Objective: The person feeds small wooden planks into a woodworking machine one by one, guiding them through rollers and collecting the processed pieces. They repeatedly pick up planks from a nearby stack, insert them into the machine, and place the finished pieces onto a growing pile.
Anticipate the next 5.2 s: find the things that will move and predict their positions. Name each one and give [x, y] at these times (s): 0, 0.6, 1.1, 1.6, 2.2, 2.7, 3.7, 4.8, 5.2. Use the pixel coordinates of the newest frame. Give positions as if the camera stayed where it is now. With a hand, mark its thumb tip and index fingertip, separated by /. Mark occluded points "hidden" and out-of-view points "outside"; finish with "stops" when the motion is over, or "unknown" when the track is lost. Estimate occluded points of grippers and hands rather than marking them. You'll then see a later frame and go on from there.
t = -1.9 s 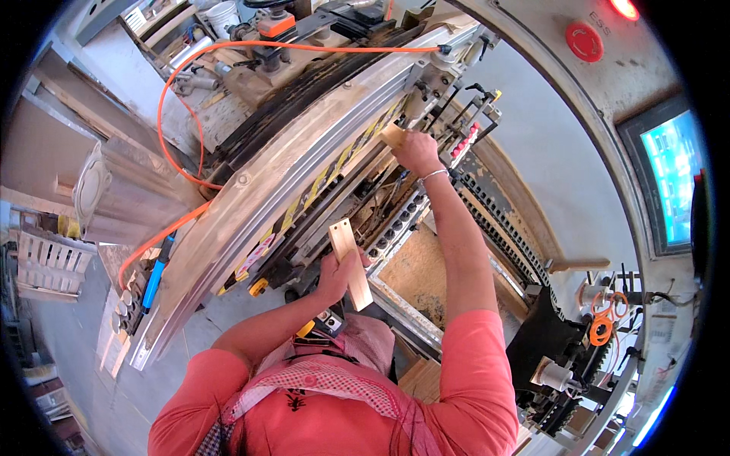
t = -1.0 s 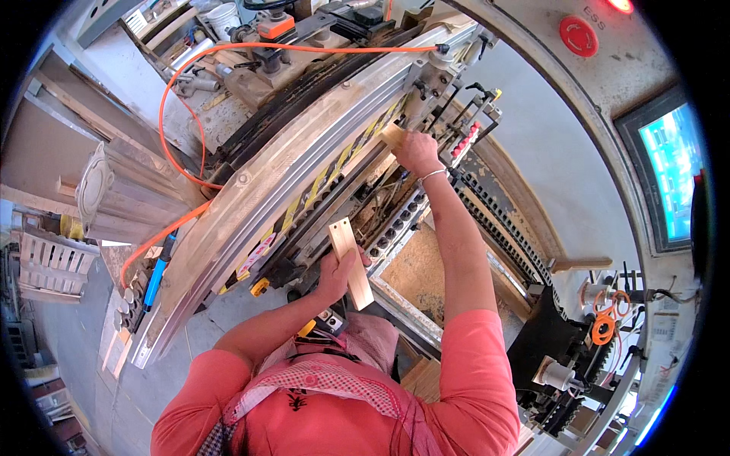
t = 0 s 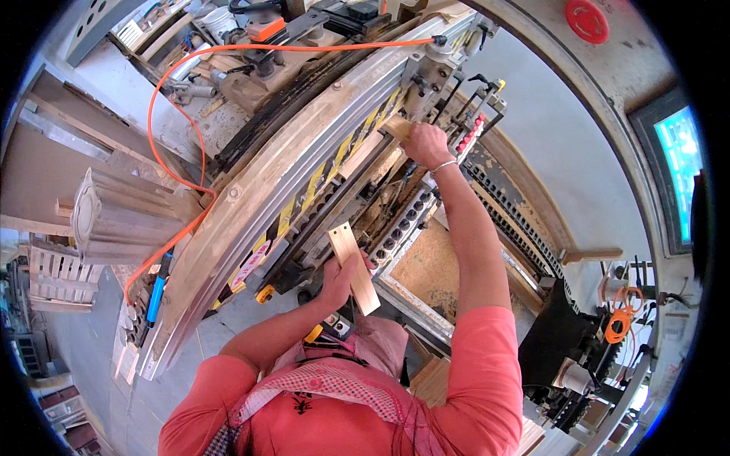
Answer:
small wooden plank: [354, 269] [353, 269] [323, 307] [241, 315] [205, 228] [206, 225] hidden hidden hidden
small wooden plank: [400, 129] [398, 128] [403, 128] [410, 132] [410, 171] stops
small wooden plank: hidden hidden hidden hidden hidden hidden outside [384, 416] [378, 417]
left hand: [354, 256]/[363, 257] [354, 258]/[363, 258] [314, 299]/[327, 289] [212, 313]/[212, 307] [198, 231]/[198, 221] [200, 225]/[198, 218] [219, 275]/[216, 265] [281, 334]/[287, 319] [287, 342]/[293, 326]
right hand: [403, 143]/[416, 137] [408, 139]/[413, 137] [403, 139]/[418, 135] [411, 141]/[421, 119] [339, 311]/[323, 298] [130, 453]/[83, 433] outside [369, 432]/[369, 427] [363, 433]/[363, 429]

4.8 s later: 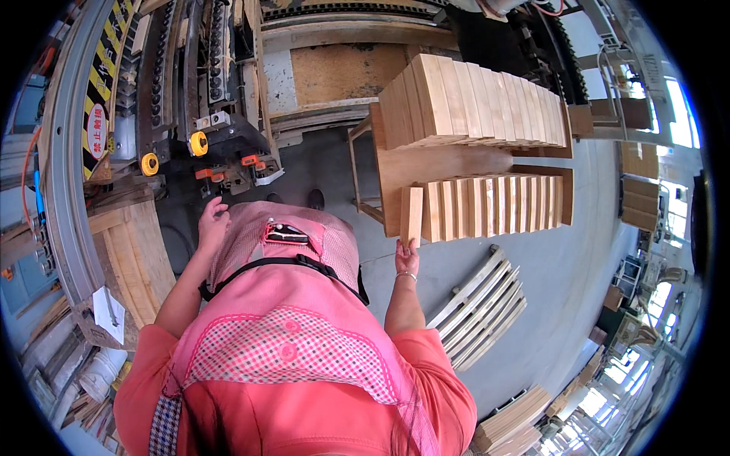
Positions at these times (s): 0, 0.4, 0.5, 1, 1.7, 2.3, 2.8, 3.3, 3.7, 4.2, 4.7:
left hand: [226, 213]/[220, 198] [238, 214]/[231, 199] [238, 216]/[231, 201] [236, 234]/[225, 222] [248, 241]/[238, 229] [263, 253]/[255, 244] [270, 262]/[264, 255] [263, 256]/[259, 247] [261, 261]/[256, 250] [345, 250]/[347, 242] [395, 255]/[394, 241]
right hand: [414, 240]/[411, 237] [410, 244]/[408, 244] [409, 242]/[416, 241] [401, 216]/[417, 208] [400, 215]/[415, 211] [400, 222]/[418, 217] [402, 226]/[420, 222] [399, 226]/[418, 219] [400, 227]/[424, 215] [401, 227]/[420, 221] [399, 228]/[415, 224]

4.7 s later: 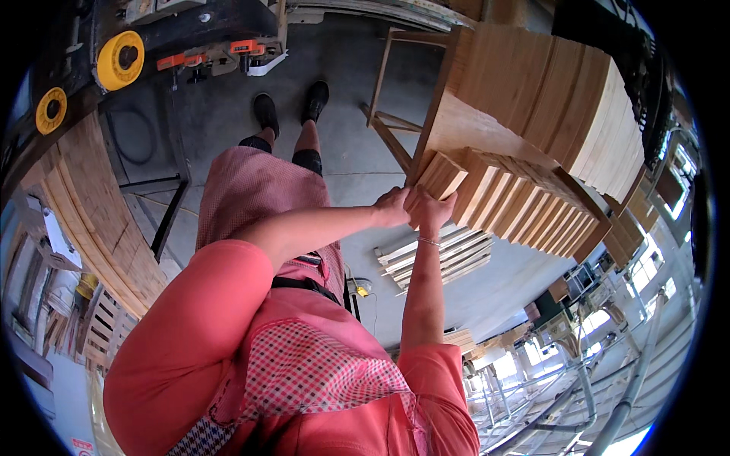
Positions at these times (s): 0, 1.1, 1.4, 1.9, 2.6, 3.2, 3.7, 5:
left hand: [407, 216]/[410, 194] [407, 202]/[416, 177] [409, 204]/[414, 177] [372, 154]/[384, 115] outside unknown

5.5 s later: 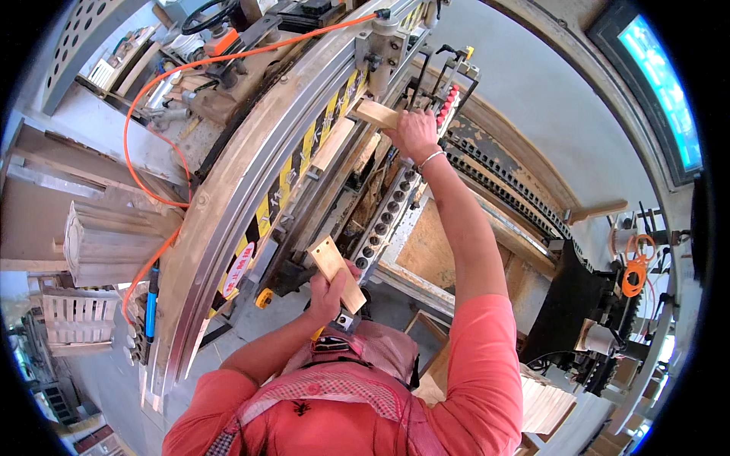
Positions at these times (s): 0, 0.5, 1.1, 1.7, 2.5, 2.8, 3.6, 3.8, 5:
small wooden plank: [338, 275] [337, 273] [334, 273] [329, 278] [312, 283] [307, 282] [324, 284] stops
left hand: [341, 273]/[350, 266] [339, 274]/[348, 267] [340, 273]/[348, 267] [343, 272]/[351, 267] [353, 266]/[364, 268] [353, 266]/[365, 266] [359, 271]/[360, 271] [358, 272]/[361, 270] [350, 270]/[357, 273]
right hand: [387, 132]/[404, 124] [377, 127]/[395, 120] [377, 128]/[394, 118] stops

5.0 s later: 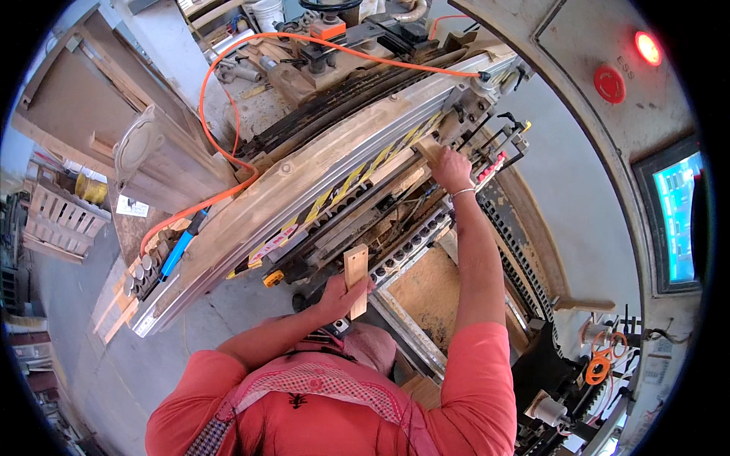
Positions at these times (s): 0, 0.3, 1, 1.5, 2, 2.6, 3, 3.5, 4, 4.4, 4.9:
small wooden plank: [357, 280] [355, 281] [355, 281] [355, 283] [357, 283] [354, 276] [291, 306] [198, 232] [222, 203] [223, 202] hidden
small wooden plank: [430, 150] [429, 152] [425, 153] [425, 152] [425, 152] [427, 155] [422, 157] [432, 185] stops
left hand: [365, 280]/[369, 285] [364, 279]/[368, 286] [364, 280]/[368, 286] [365, 282]/[368, 287] [366, 281]/[370, 286] [358, 271]/[367, 273] [292, 310]/[296, 298] [194, 236]/[196, 232] [215, 204]/[214, 198] [216, 204]/[211, 198] [210, 238]/[213, 231]
right hand: [429, 164]/[446, 156] [427, 167]/[442, 158] [424, 167]/[437, 159] [427, 166]/[436, 163] [425, 167]/[436, 161] [425, 165]/[441, 155] [428, 165]/[442, 151] [442, 214]/[451, 201] [450, 293]/[458, 284] [446, 311]/[452, 301] [427, 313]/[432, 305]

